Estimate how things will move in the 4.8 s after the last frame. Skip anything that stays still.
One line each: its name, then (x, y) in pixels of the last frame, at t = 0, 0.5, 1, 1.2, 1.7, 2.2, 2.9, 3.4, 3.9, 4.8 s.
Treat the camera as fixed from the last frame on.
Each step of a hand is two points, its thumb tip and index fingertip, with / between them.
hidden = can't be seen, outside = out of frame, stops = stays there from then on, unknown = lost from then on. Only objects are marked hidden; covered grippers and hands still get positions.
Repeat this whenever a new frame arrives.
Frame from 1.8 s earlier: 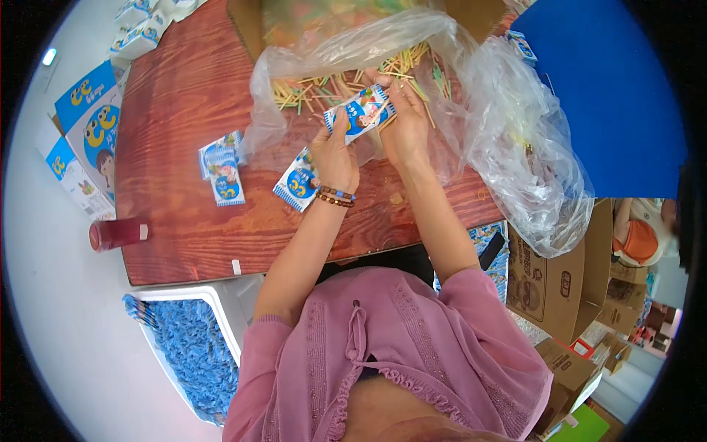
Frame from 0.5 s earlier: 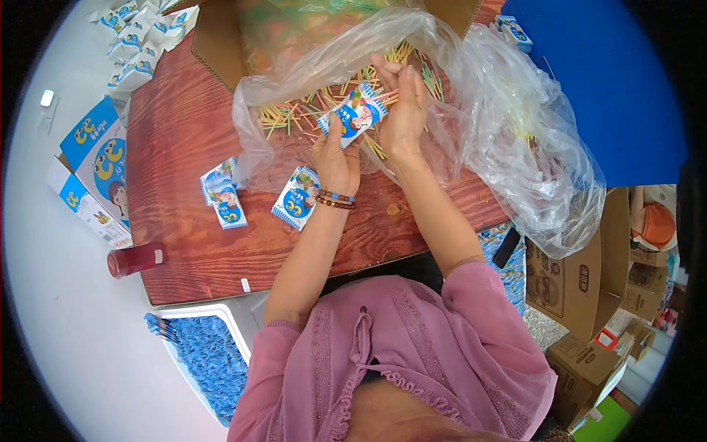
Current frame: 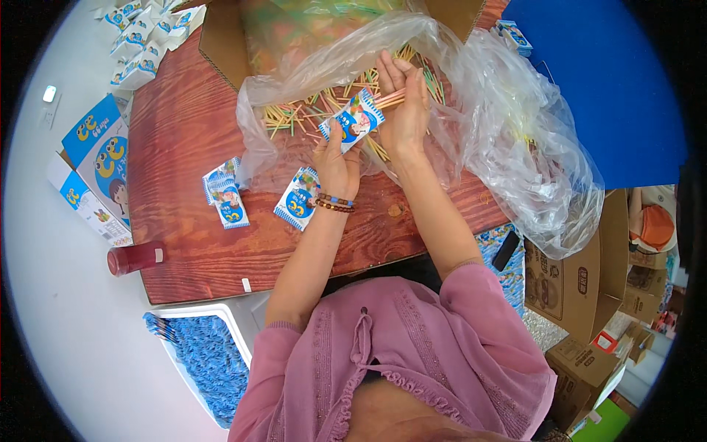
blue and white candy packet: (352, 120) (350, 119) (345, 121) (345, 117) (341, 124) (272, 204) (230, 213) stops
blue and white candy packet: (299, 198) (299, 198) (299, 198) (299, 198) (299, 198) (299, 198) (299, 198) (299, 198) (293, 204) (297, 180)
left hand: (333, 123)/(341, 120) (329, 122)/(338, 119) (329, 120)/(339, 116) (328, 121)/(337, 115) (310, 143)/(315, 121) (275, 209)/(272, 199) (243, 220)/(217, 211) (243, 216)/(222, 210) (285, 213)/(267, 201) (277, 197)/(267, 190)
right hand: (418, 70)/(395, 63) (403, 72)/(380, 67) (374, 82)/(357, 75) (377, 93)/(371, 77) (358, 118)/(353, 122) (288, 196)/(290, 195) (243, 198)/(250, 194) (248, 195)/(252, 190) (312, 183)/(307, 162) (313, 149)/(312, 149)

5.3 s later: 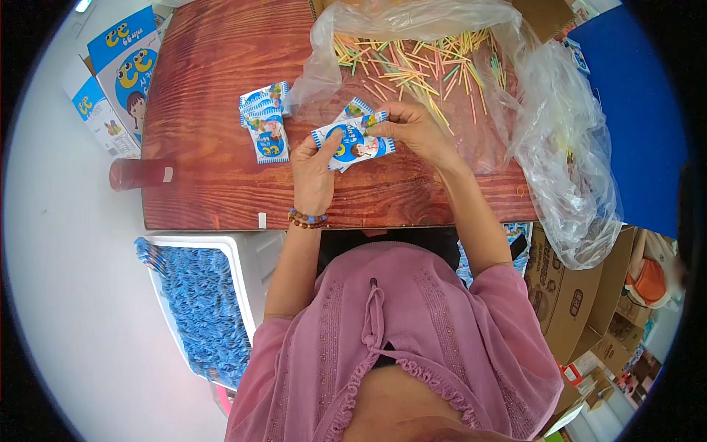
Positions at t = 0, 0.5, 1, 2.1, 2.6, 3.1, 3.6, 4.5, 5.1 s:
blue and white candy packet: (355, 140) (362, 137) (357, 131) (368, 129) (366, 129) (370, 132) (370, 133) (370, 134) (395, 117)
bunch of candy sticks: hidden hidden hidden hidden hidden (467, 47) (459, 54) (458, 86) (446, 87)
left hand: (338, 134)/(343, 130) (343, 135)/(347, 130) (329, 130)/(342, 128) (331, 138)/(343, 132) (335, 139)/(344, 132) (333, 139)/(341, 132) (334, 138)/(343, 132) (334, 136)/(343, 131) (355, 117)/(364, 112)
right hand: (373, 128)/(368, 127) (375, 129)/(370, 128) (397, 129)/(390, 116) (449, 29)/(466, 25) (446, 27)/(453, 19) (453, 53)/(446, 52) (450, 61)/(444, 66) (448, 86)/(447, 84) (468, 73)/(439, 54)

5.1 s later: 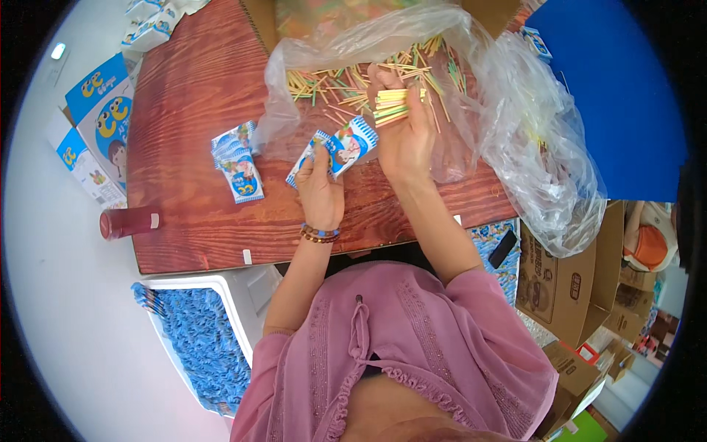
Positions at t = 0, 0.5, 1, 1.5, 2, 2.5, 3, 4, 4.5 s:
blue and white candy packet: (348, 146) (337, 148) (334, 151) (336, 148) (305, 141) (276, 162) (245, 186) (240, 194) (241, 195)
bunch of candy sticks: (398, 105) (381, 123) (374, 124) (368, 126) hidden hidden hidden hidden hidden
left hand: (317, 148)/(326, 141) (304, 153)/(316, 145) (301, 153)/(313, 146) (305, 151)/(314, 143) (289, 151)/(297, 134) (280, 171)/(273, 155) (242, 192)/(242, 186) (251, 197)/(241, 189) (253, 198)/(244, 190)
right hand: (417, 87)/(386, 73) (395, 111)/(376, 100) (388, 111)/(379, 107) (368, 120)/(357, 117) (319, 140)/(310, 107) (283, 154)/(283, 155) (246, 174)/(256, 177) (241, 173)/(243, 170) (232, 177)/(235, 172)

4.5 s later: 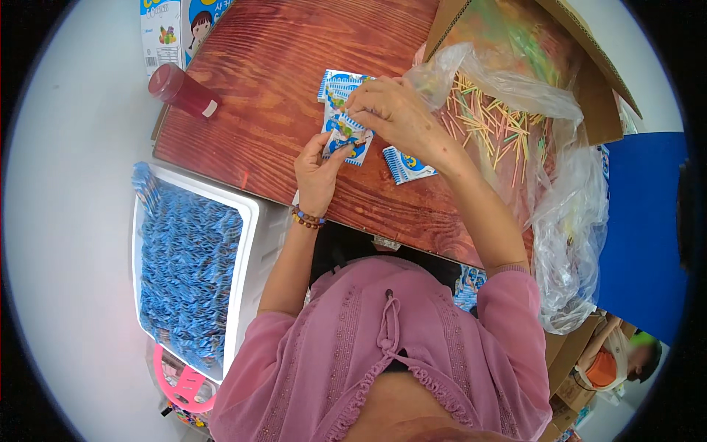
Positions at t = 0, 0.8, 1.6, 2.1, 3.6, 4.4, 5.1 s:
blue and white candy packet: (409, 165) (409, 165) (422, 143) (420, 148) (420, 166) (426, 173) (422, 160)
left hand: (349, 147)/(343, 134) (341, 130)/(321, 121) (330, 131)/(311, 118) (413, 148)/(409, 144) (408, 159)/(411, 156) stops
right hand: (358, 116)/(359, 113) (525, 138)/(526, 136) (446, 131)/(443, 130) (440, 143)/(437, 137) (436, 167)/(432, 161) (445, 158)/(435, 154) (437, 169)/(430, 164)

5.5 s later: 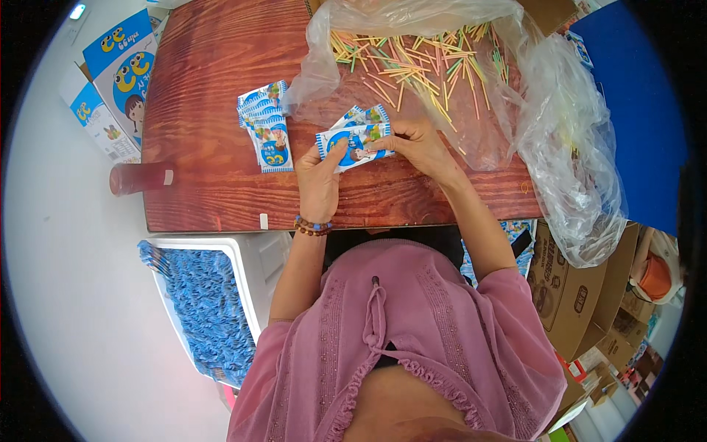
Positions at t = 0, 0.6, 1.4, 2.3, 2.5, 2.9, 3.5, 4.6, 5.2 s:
blue and white candy packet: (355, 144) (360, 141) (362, 148) (314, 170) (316, 170) (396, 64) (404, 26) outside (378, 55)
clear plastic bag of candy sticks: (409, 51) (409, 51) (409, 51) (409, 51) (409, 51) (428, 29) (423, 25) (417, 39) (417, 39)
left hand: (339, 143)/(344, 138) (334, 141)/(344, 135) (337, 145)/(348, 138) (295, 165)/(305, 160) (298, 163)/(306, 158) (376, 48)/(378, 51) (383, 7)/(391, 11) outside (356, 47)/(368, 49)
right hand: (375, 141)/(374, 146) (378, 166)/(370, 144) (373, 165)/(359, 154) (460, 45)/(457, 37) (458, 49)/(450, 30) outside outside (452, 6)/(452, 3) (455, 33)/(446, 31)

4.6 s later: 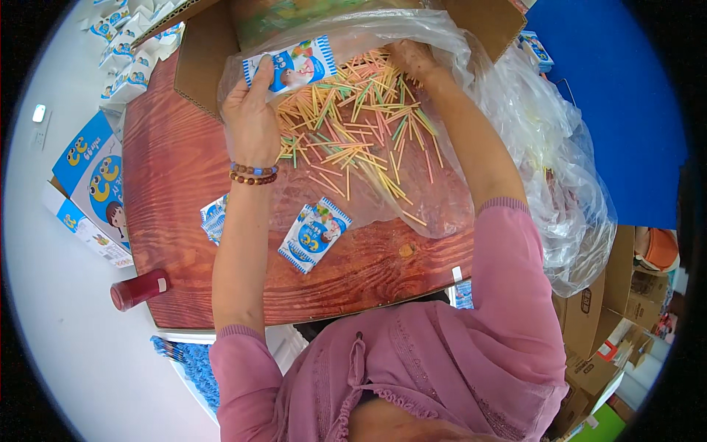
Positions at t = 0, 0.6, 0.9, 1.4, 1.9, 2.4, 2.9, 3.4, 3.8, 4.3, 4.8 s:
blue and white candy packet: (291, 66) (305, 172) (304, 218) (316, 225) (308, 228) (298, 230) (255, 254) (241, 266) stops
blue and white candy packet: (316, 232) (316, 232) (316, 232) (316, 232) (316, 232) (316, 232) (316, 232) (316, 232) (316, 232) (311, 232) (299, 246)
bunch of candy sticks: hidden (396, 105) (387, 139) (403, 137) (352, 198) (321, 217) hidden hidden hidden hidden hidden
left hand: (264, 68)/(277, 62) (283, 162)/(297, 157) (281, 210)/(293, 204) (294, 216)/(307, 211) (290, 218)/(305, 212) (284, 221)/(298, 207) (257, 244)/(266, 217) (253, 264)/(245, 250) (251, 277)/(226, 273) (319, 231)/(298, 222) (295, 238)/(294, 232)
right hand: (391, 47)/(390, 42) (393, 89)/(384, 90) (381, 141)/(378, 138) (393, 135)/(384, 131) (364, 188)/(353, 181) (320, 225)/(306, 180) (286, 232)/(274, 206) (257, 245)/(260, 247) (252, 242)/(260, 239) (338, 205)/(341, 187) (328, 216)/(328, 213)

